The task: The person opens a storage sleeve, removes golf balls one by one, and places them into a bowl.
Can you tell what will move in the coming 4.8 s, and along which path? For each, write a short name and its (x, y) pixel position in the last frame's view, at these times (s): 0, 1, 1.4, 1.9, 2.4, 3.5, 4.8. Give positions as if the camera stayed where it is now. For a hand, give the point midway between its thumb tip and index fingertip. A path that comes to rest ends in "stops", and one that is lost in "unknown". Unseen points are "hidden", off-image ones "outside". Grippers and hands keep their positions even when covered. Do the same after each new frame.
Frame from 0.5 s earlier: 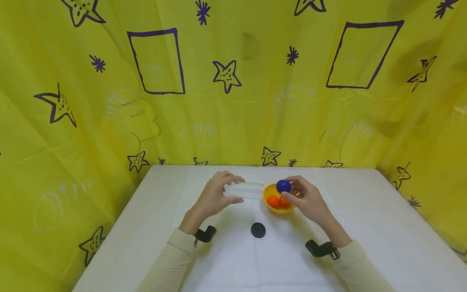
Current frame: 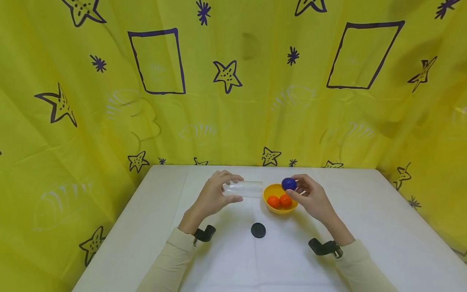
blue golf ball: (289, 185) (293, 191) (291, 198) (289, 200) (288, 203) (282, 206) (282, 206)
right hand: (292, 186) (297, 191) (295, 199) (292, 201) (291, 203) (296, 198) (310, 194)

